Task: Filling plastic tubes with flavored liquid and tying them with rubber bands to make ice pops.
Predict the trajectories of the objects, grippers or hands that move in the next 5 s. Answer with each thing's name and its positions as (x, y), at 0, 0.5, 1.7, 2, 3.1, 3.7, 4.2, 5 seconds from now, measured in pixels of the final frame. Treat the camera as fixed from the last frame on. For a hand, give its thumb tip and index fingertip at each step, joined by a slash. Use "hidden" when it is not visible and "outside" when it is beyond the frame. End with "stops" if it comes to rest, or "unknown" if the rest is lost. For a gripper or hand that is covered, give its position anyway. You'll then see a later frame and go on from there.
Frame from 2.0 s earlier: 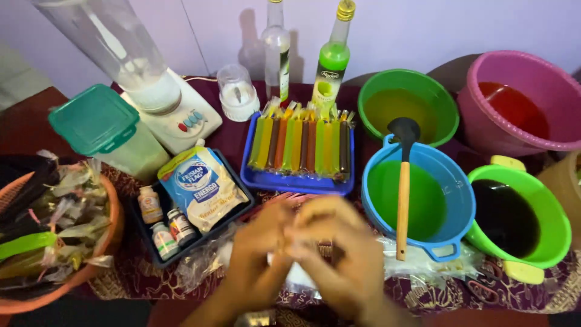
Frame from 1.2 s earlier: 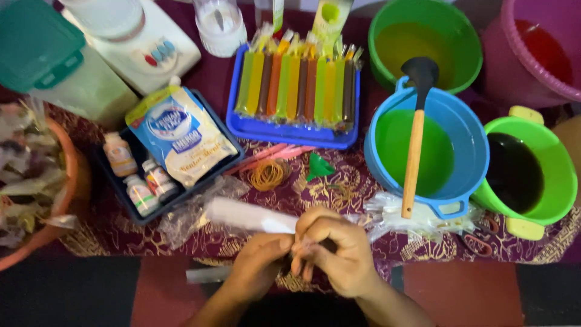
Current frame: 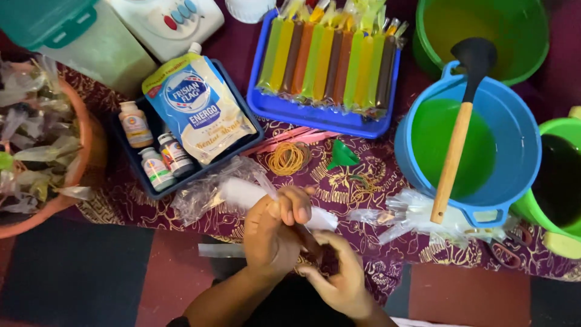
left hand: (278, 205)/(285, 224) (269, 211)/(276, 229) (266, 202)/(279, 217) (269, 206)/(281, 218) (288, 216)/(295, 222) (286, 209)/(296, 214) (289, 212)/(294, 224) (285, 219)/(292, 226)
right hand: (300, 269)/(319, 233) (322, 260)/(307, 257) (317, 255)/(320, 239) (306, 265)/(310, 240) (326, 256)/(316, 262) (331, 249)/(321, 254) (324, 256)/(315, 256) (321, 265)/(312, 271)

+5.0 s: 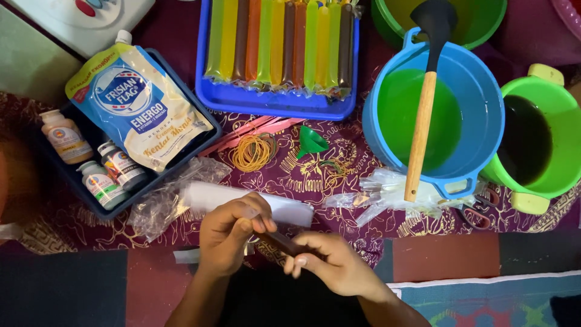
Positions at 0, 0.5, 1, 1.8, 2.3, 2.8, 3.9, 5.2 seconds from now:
brown-filled plastic ice pop tube: (280, 242) (267, 242) (266, 241) (287, 222) (309, 210) (311, 207) (314, 208) (306, 229)
yellow rubber band: hidden hidden hidden (319, 206) hidden hidden hidden (295, 229)
left hand: (251, 223)/(261, 228) (249, 222)/(260, 227) (255, 221)/(265, 221) (286, 209)/(296, 209) (305, 215)/(310, 211) (299, 208)/(305, 206) (303, 199)/(307, 204) (314, 228)/(314, 227)
right hand: (298, 259)/(290, 266) (341, 188)/(341, 174) (343, 183)/(343, 180) (326, 196)/(324, 195) (316, 199)/(313, 195) (318, 194)/(307, 194) (316, 202)/(311, 196) (320, 222)/(321, 224)

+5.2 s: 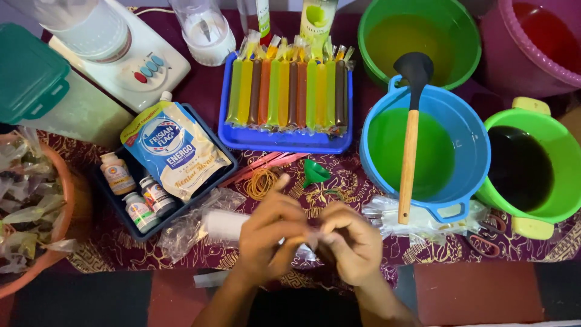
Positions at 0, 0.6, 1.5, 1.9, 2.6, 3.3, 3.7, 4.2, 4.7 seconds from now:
brown-filled plastic ice pop tube: (309, 240) (336, 215) (308, 222) (347, 220) (307, 229) (297, 202) (297, 200) (301, 194) (300, 193)
yellow rubber band: (300, 240) (305, 238) (319, 228) (305, 234) (303, 213) (302, 192) stops
left hand: (313, 235)/(314, 235) (308, 219)/(311, 213) (312, 219)/(312, 221) (305, 219)/(311, 216) (305, 229)/(305, 228) (299, 188)/(295, 189) (300, 183)/(297, 185) (300, 189)/(298, 188) (296, 186)/(298, 186)
right hand: (323, 236)/(324, 237) (307, 247)/(307, 245) (327, 230)/(326, 228) (310, 243)/(311, 237) (316, 226)/(314, 226) (311, 196)/(307, 196) (314, 198)/(312, 191) (302, 196)/(307, 194) (306, 209)/(304, 212)

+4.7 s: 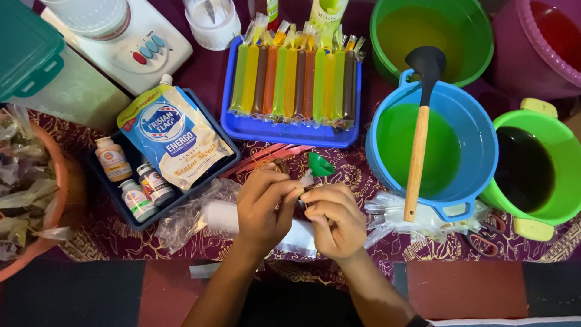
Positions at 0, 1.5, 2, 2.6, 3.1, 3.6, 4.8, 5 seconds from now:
brown-filled plastic ice pop tube: (303, 193) (301, 192) (301, 195) (303, 197) (305, 190) (307, 184) (310, 180) (309, 178)
yellow rubber band: (304, 191) (311, 189) (310, 191) hidden hidden (312, 181) (316, 188) (316, 189)
left hand: (300, 185)/(301, 185) (305, 195)/(288, 198) (300, 192)/(284, 198) (300, 206)/(285, 202) (313, 187)/(320, 183) (313, 167)/(313, 168) (310, 178)/(310, 188) (312, 178)/(313, 190)
right hand: (309, 209)/(307, 212) (320, 190)/(316, 191) (314, 191)/(319, 195) (312, 197)/(309, 191) (321, 187)/(315, 194) (321, 187)/(310, 196) (321, 190)/(327, 183) (322, 189)/(336, 181)

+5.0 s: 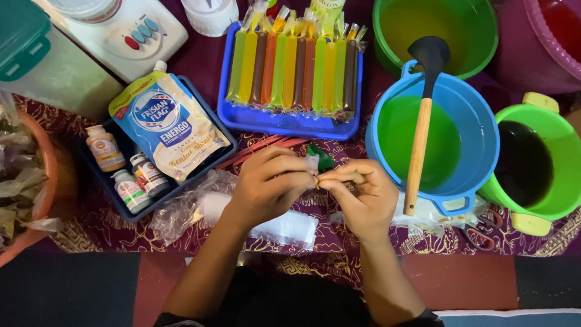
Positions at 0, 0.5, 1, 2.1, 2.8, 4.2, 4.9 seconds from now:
yellow rubber band: (317, 182) (324, 183) (323, 179) (322, 181) (321, 177) (317, 168) (316, 171)
left hand: (313, 171)/(314, 183) (316, 186)/(314, 196) (321, 180)/(315, 194) (312, 196)/(320, 193) (317, 175)/(312, 176) (314, 167)/(309, 167) (309, 167)/(310, 174)
right hand: (323, 182)/(337, 173) (327, 185)/(337, 167) (328, 184)/(335, 166) (328, 182)/(333, 170) (325, 176)/(334, 169) (320, 168)/(338, 166) (322, 172)/(322, 170)

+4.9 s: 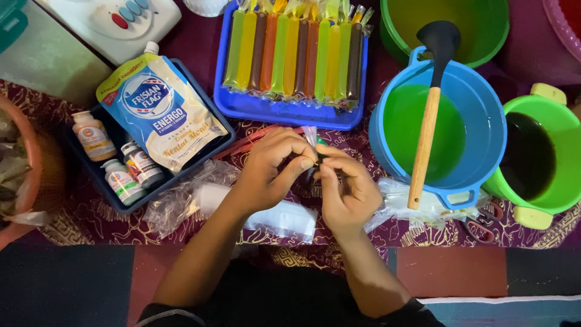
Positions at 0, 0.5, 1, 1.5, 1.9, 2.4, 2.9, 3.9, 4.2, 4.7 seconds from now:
brown-filled plastic ice pop tube: (311, 163) (312, 164) (309, 169) (308, 164) (308, 165) (309, 167) (309, 167) (310, 168) (308, 166) (286, 176)
yellow rubber band: (318, 163) (318, 164) (321, 165) (322, 166) (323, 169) (325, 173) (326, 173) (324, 170) (312, 157) (276, 153)
left hand: (312, 158)/(312, 165) (316, 161)/(313, 162) (310, 153)/(307, 156) (300, 137)/(299, 146) (292, 133)/(293, 140) (290, 133)/(292, 139) (291, 133)/(292, 140) (295, 143)/(296, 151) (298, 148)/(301, 152) (266, 143)/(269, 144)
right hand: (324, 163)/(325, 162) (317, 166)/(321, 169) (329, 167)/(333, 174) (341, 178)/(342, 184) (348, 190)/(351, 194) (356, 197)/(358, 202) (358, 200)/(359, 206) (352, 191)/(349, 194) (329, 178)/(333, 167) (283, 205)/(290, 184)

